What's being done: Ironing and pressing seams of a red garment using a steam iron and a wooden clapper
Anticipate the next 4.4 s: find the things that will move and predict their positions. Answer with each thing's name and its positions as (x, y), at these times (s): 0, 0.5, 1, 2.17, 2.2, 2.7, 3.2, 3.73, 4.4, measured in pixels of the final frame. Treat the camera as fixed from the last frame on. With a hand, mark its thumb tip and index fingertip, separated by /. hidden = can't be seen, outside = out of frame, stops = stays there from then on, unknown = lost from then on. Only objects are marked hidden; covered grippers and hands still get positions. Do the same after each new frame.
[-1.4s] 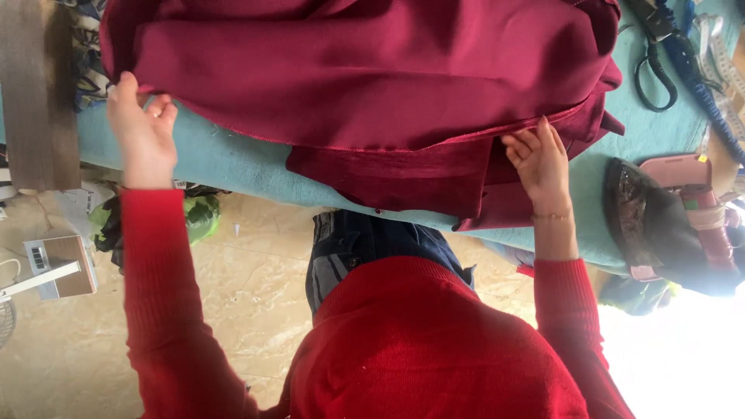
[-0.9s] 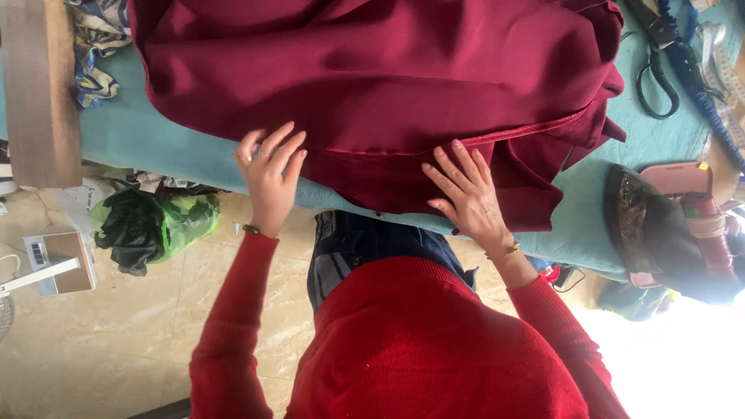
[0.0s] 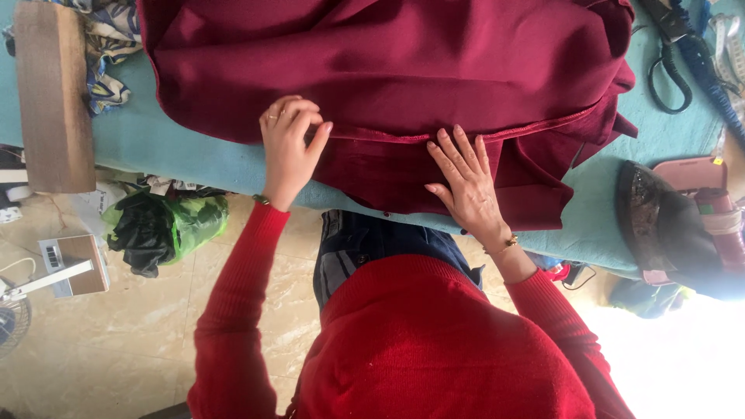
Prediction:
steam iron: (684, 227) (684, 227) (684, 227) (505, 164) (505, 164) (469, 164) (433, 159) (426, 153) (506, 164)
left hand: (329, 123)/(319, 125) (412, 179)/(402, 142) (425, 179)/(410, 142) (419, 179)/(407, 145) (417, 179)/(405, 144) (361, 174)/(349, 139) (308, 157)/(330, 135) (105, 92)/(50, 87) unknown
right hand: (423, 187)/(428, 143) (419, 184)/(426, 144) (708, 195)/(715, 199) (498, 169)/(528, 136) (498, 171)/(528, 137) (466, 176)/(495, 145) (430, 169)/(469, 149) (423, 164)/(460, 139) (502, 172)/(537, 147)

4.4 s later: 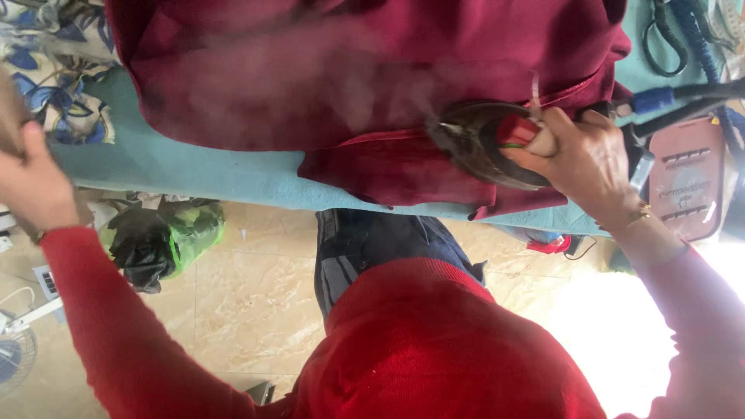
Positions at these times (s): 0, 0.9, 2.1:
steam iron: (512, 142) (625, 166) (703, 191)
wooden clapper: hidden (433, 150) (120, 99)
right hand: (507, 151)/(541, 121) (622, 162)/(657, 139) (538, 148)/(529, 135)

